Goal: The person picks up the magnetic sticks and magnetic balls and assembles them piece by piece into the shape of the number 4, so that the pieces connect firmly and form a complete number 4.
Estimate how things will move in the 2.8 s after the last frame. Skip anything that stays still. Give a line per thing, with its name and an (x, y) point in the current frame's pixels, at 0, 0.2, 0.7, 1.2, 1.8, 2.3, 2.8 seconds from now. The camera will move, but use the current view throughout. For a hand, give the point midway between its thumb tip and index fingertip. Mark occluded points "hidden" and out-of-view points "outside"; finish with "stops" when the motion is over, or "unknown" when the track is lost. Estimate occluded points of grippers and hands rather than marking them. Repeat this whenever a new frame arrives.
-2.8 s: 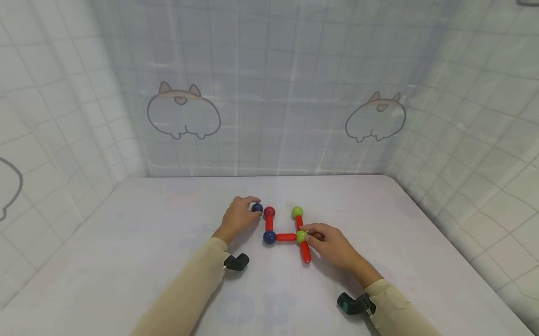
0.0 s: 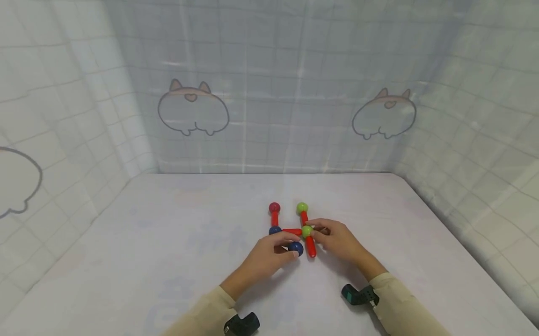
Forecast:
dark blue magnetic ball: (296, 249) (298, 252) (301, 255) (307, 259) (311, 260) stops
left hand: (292, 249) (296, 253) (298, 259) (306, 262) stops

